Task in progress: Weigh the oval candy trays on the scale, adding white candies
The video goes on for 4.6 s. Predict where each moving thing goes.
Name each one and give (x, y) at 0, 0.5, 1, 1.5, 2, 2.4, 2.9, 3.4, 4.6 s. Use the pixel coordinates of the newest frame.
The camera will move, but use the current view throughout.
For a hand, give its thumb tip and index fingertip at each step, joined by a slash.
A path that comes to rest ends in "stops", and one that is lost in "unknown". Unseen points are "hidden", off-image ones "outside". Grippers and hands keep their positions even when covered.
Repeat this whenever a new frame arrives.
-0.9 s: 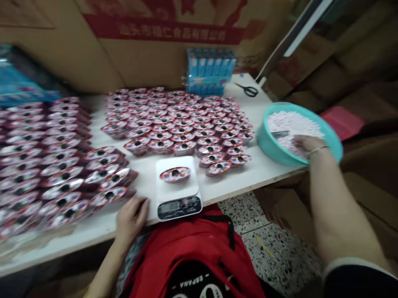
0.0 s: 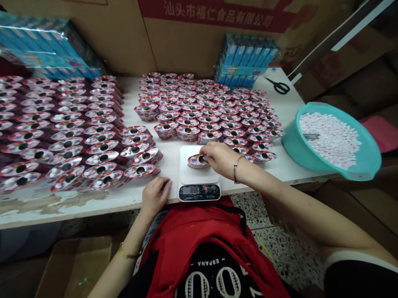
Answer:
oval red candy tray: (198, 161) (198, 161) (198, 161) (198, 161) (179, 138) (141, 115) (148, 115) stops
oval red candy tray: (133, 130) (133, 130) (133, 130) (133, 130) (133, 130) (131, 129) (129, 127) (204, 160) (201, 159)
left hand: (170, 183)/(170, 182) (171, 182)/(170, 182) (170, 182)/(170, 182) (172, 181)/(173, 177) (187, 143)/(190, 129) (145, 118)/(146, 110) (127, 125)/(130, 127) (201, 155)/(200, 158) (168, 183)/(168, 177)
right hand: (207, 156)/(201, 157) (206, 154)/(203, 154) (228, 147)/(225, 151) (227, 175)/(222, 174) (219, 181)/(214, 183) (219, 181)/(214, 183) (216, 184)/(212, 185) (229, 190)/(223, 187) (205, 157)/(200, 159)

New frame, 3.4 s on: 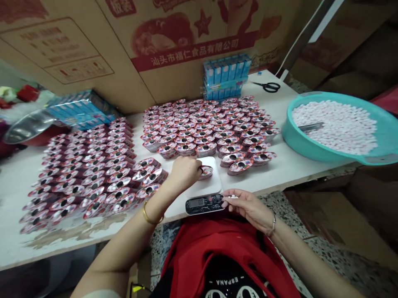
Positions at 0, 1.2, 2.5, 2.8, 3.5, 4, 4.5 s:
oval red candy tray: (202, 172) (199, 172) (199, 172) (199, 172) (141, 143) (152, 149) (152, 149)
oval red candy tray: (144, 164) (144, 164) (144, 164) (144, 164) (144, 164) (143, 166) (178, 166)
left hand: (198, 168)/(199, 171) (176, 199)/(175, 194) (175, 200)/(176, 195) (177, 197)/(176, 189) (144, 149)/(142, 139) (143, 163)/(144, 162) (170, 164)/(172, 165)
right hand: (226, 198)/(223, 196) (201, 170)/(198, 172) (204, 158)/(203, 160) (234, 181)/(233, 182) (235, 186)/(233, 188) (234, 187)/(233, 188) (230, 192)/(231, 190)

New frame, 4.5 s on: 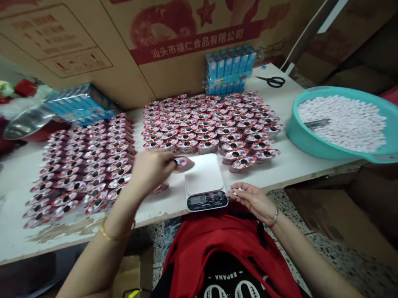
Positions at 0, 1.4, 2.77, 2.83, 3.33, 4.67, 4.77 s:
oval red candy tray: (179, 163) (201, 170) stops
left hand: (171, 161)/(173, 162) (176, 198)/(178, 194) stops
right hand: (233, 190)/(234, 187) (197, 170)/(198, 171) (304, 118)/(310, 120) (283, 123)/(287, 123) (201, 165)/(197, 168) (315, 125)/(318, 125) (294, 123)/(295, 122)

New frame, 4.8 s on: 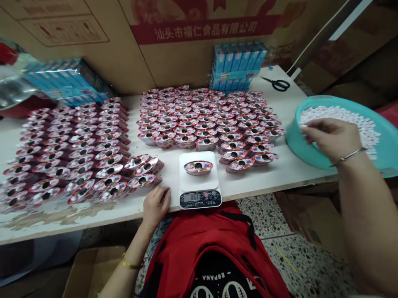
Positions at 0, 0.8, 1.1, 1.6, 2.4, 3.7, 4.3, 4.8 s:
oval red candy tray: (147, 166) (147, 166) (147, 166) (147, 166) (147, 166) (150, 169) (201, 170) (197, 169)
left hand: (168, 193)/(169, 191) (169, 193)/(170, 191) (169, 193)/(170, 192) (169, 193)/(170, 192) (192, 180)/(190, 163) (153, 169)/(148, 165) (209, 172)/(204, 165) (164, 189)/(164, 181)
right hand: (296, 130)/(297, 129) (200, 165)/(193, 156) (200, 166)/(194, 159) (200, 166)/(195, 163) (232, 186)/(232, 186) (231, 188)/(232, 187) (235, 187)/(235, 187) unknown

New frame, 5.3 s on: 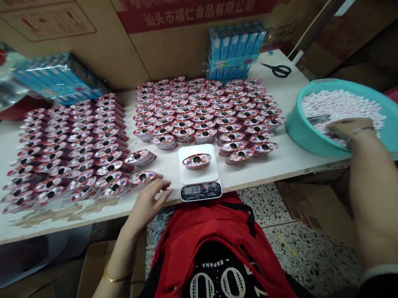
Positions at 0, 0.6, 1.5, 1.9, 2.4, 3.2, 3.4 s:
left hand: (171, 190)/(171, 186) (173, 189)/(174, 185) (174, 189)/(174, 185) (173, 189)/(174, 185) (173, 189)/(174, 185) (179, 184)/(174, 171) (193, 178)/(187, 159)

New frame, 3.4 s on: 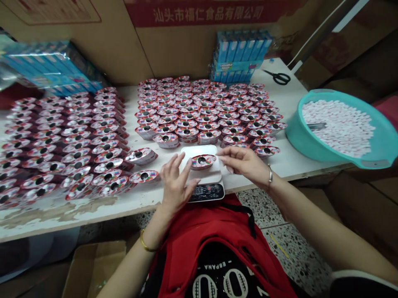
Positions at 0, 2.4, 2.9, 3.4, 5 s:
oval red candy tray: hidden hidden (112, 99) (119, 86) (201, 159)
left hand: (199, 179)/(193, 160) (114, 97)/(110, 91) (108, 95)/(107, 94) (124, 97)/(117, 87) (172, 191)/(173, 186)

